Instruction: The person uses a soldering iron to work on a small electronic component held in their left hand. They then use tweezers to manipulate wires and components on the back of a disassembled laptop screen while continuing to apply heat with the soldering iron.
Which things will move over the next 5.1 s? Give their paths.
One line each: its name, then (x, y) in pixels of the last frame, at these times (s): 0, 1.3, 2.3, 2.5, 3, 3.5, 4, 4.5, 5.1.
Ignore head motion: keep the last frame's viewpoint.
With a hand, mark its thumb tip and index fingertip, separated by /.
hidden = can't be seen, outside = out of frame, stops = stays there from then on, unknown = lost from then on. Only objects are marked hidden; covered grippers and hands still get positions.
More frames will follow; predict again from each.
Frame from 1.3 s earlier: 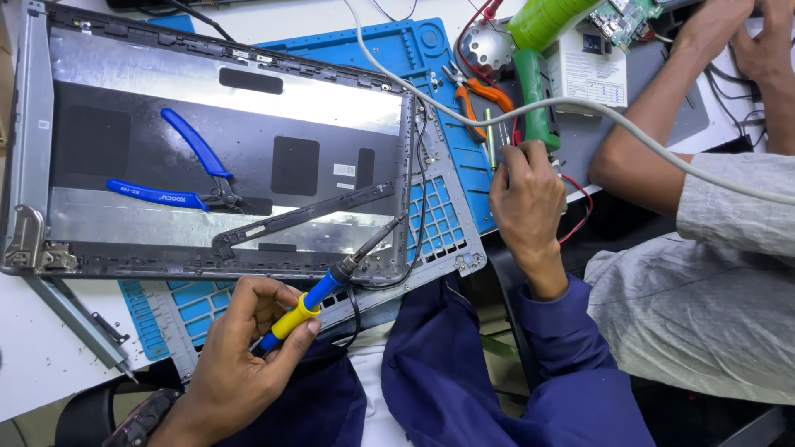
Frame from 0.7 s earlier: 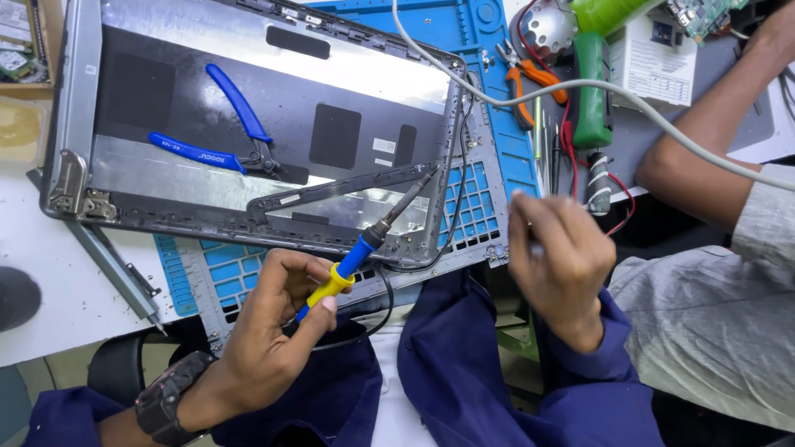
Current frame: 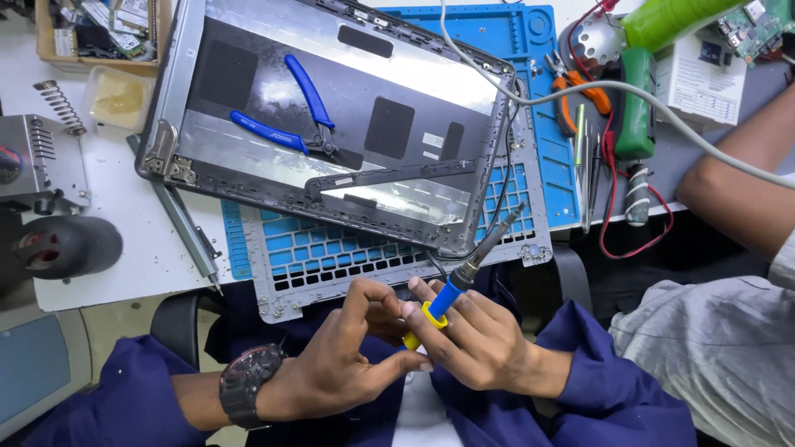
blue and yellow soldering iron: (447, 296) (607, 256) (592, 260) (596, 263) (627, 284) (779, 332) (713, 347) (584, 304) (552, 296)
long black plastic strip: (390, 175) (407, 174) (373, 133) (362, 122) (325, 370) (235, 302) (234, 293) (346, 263) (347, 251)
left hand: (430, 368)/(399, 312) (356, 179)/(391, 161) (411, 177)/(406, 159) (414, 168)/(412, 146) (366, 369)/(302, 343) (318, 295)/(300, 280) (314, 286)/(290, 272) (418, 261)/(400, 256) (428, 239)/(403, 231)
right hand: (414, 338)/(408, 306) (631, 269)/(640, 259) (624, 275)/(627, 258) (629, 280)/(624, 245) (636, 327)/(639, 296) outside/(794, 329) (739, 361)/(727, 336) (589, 307)/(604, 302) (552, 296)/(567, 295)

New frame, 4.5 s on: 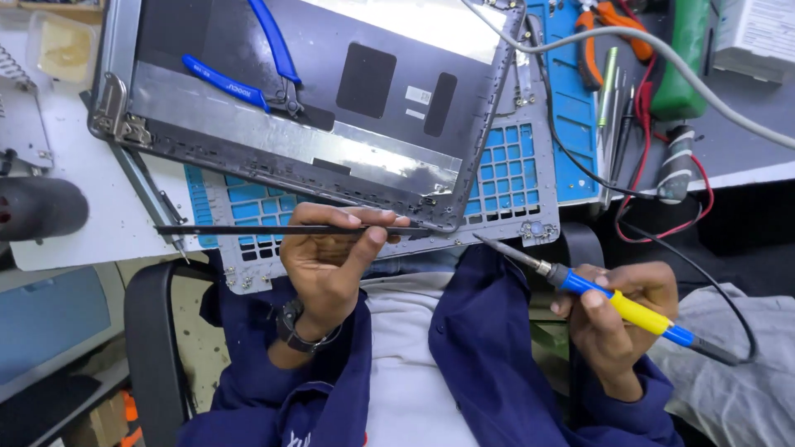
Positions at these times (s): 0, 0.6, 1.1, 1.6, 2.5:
blue and yellow soldering iron: (586, 288) (547, 277) (541, 260) (549, 263) (532, 261)
long black plastic strip: (296, 230) (300, 214) (314, 250) (355, 281) (357, 285)
left hand: (379, 230)/(355, 224) (395, 205)/(361, 194) (395, 220)/(361, 213) (418, 224)/(390, 233) (412, 222)/(409, 232)
right hand: (592, 293)/(613, 288) (547, 277)/(565, 276) (521, 267)/(548, 252) (539, 259)/(560, 256) (532, 263)/(528, 248)

